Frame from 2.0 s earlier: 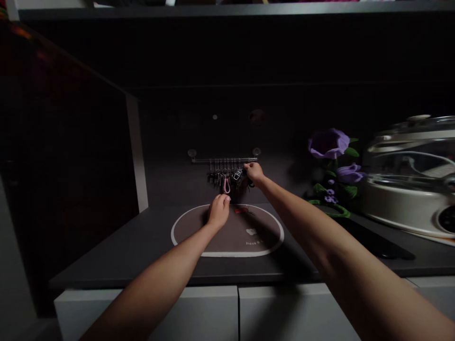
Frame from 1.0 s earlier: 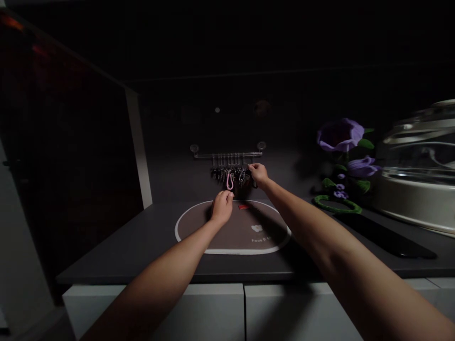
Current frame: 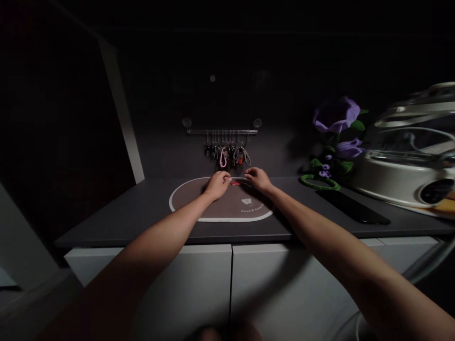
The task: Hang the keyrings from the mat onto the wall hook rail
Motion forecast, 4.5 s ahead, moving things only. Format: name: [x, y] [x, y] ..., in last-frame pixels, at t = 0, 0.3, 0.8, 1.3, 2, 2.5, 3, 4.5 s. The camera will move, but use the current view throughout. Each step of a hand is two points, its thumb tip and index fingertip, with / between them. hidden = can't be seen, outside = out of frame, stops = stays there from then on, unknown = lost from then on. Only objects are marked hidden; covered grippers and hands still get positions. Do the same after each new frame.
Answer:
keyring with thin red strap: [236, 183] [236, 183] [237, 183] [237, 183] [244, 179] [249, 168] [253, 151] hidden
left hand: [230, 179]/[231, 178] [231, 182]/[232, 180] [231, 185]/[232, 183] [231, 184]/[232, 183] [229, 182]/[230, 180] [229, 182]/[231, 180] [230, 183]/[231, 181] [221, 187]/[205, 153]
right hand: [245, 174]/[244, 174] [246, 181]/[245, 180] [244, 182]/[244, 182] [243, 181]/[243, 182] [243, 170]/[245, 172] [250, 160]/[251, 162] [253, 137]/[253, 140] [242, 182]/[256, 153]

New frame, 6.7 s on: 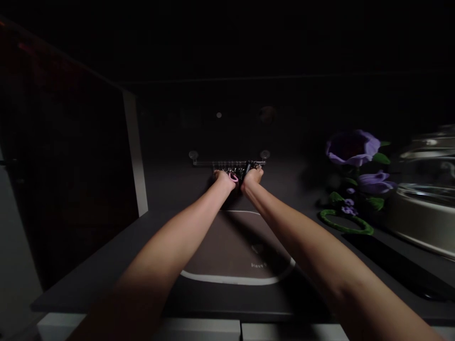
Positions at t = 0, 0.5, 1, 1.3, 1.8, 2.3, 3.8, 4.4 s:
bunch of assorted keyrings: [241, 172] [238, 167] [241, 232] [237, 252] stops
right hand: [256, 166]/[250, 164] [242, 159]/[235, 156] unknown

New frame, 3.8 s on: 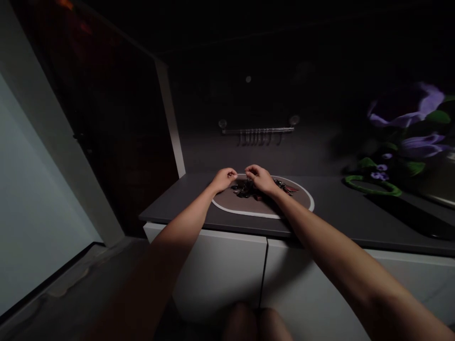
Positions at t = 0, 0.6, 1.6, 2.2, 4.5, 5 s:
small keyring with dark key: hidden [239, 187] [237, 180] [239, 179] hidden [241, 149]
left hand: [236, 177]/[238, 177] [233, 189]/[236, 186] [237, 174]/[236, 177] [239, 173]/[238, 174] [234, 172]/[234, 176] [233, 172]/[233, 176]
right hand: [247, 173]/[245, 172] [246, 179]/[243, 178] [244, 179]/[241, 177] [239, 180]/[242, 179] unknown

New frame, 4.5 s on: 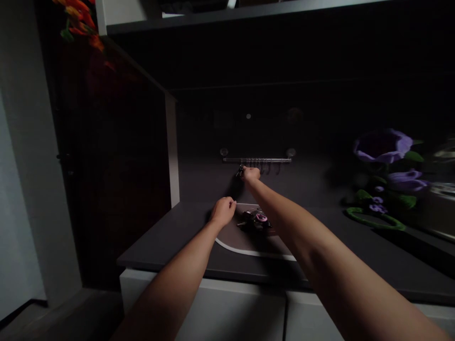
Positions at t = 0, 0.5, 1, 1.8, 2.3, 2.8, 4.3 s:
left hand: [235, 202]/[234, 206] [234, 201]/[233, 206] [234, 202]/[234, 205] [250, 208]/[251, 210] [249, 217]/[248, 217] [245, 214]/[245, 215] [251, 201]/[247, 200]

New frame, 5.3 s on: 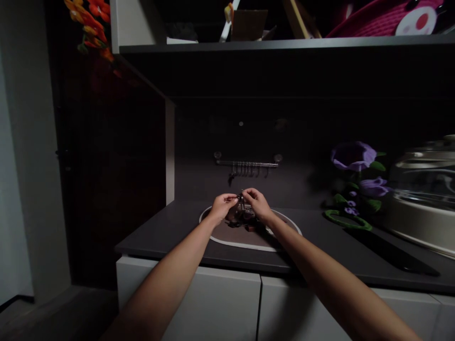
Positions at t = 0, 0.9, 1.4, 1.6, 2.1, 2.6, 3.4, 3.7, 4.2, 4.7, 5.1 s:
keyring with silver keys and brown strap: [240, 204] [236, 186] [235, 179] [235, 179] stops
left hand: [239, 200]/[237, 196] [222, 195]/[223, 198] [222, 196]/[223, 198] [222, 196]/[223, 198] [221, 196]/[223, 198] [222, 197]/[223, 198] [236, 199]/[238, 198] [235, 205]/[238, 205] [237, 209]/[238, 210] [235, 202]/[236, 203] [235, 195]/[236, 197]

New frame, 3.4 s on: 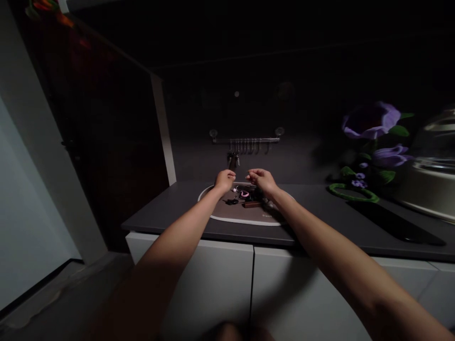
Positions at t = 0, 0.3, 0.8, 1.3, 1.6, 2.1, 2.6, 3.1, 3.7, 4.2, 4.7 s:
keyring with pink loop: [244, 194] [244, 194] [244, 194] [239, 195] [239, 192] [233, 184] [234, 191] [239, 189] [240, 169] [236, 159] [233, 159]
left hand: [234, 178]/[237, 176] [234, 183]/[237, 183] [237, 188]/[238, 188] [234, 180]/[235, 182] [233, 174]/[234, 176] [235, 169]/[234, 171] [240, 172]/[238, 173] [241, 173]/[240, 174] [227, 171]/[230, 176] stops
right hand: [249, 173]/[248, 172] [248, 180]/[246, 180] [247, 184]/[244, 184] [246, 185]/[244, 185] [246, 184]/[243, 183] [244, 176]/[241, 174] [241, 178]/[240, 178] [244, 175]/[244, 177] [246, 155]/[248, 159] [244, 147]/[243, 151] [243, 148]/[241, 151]

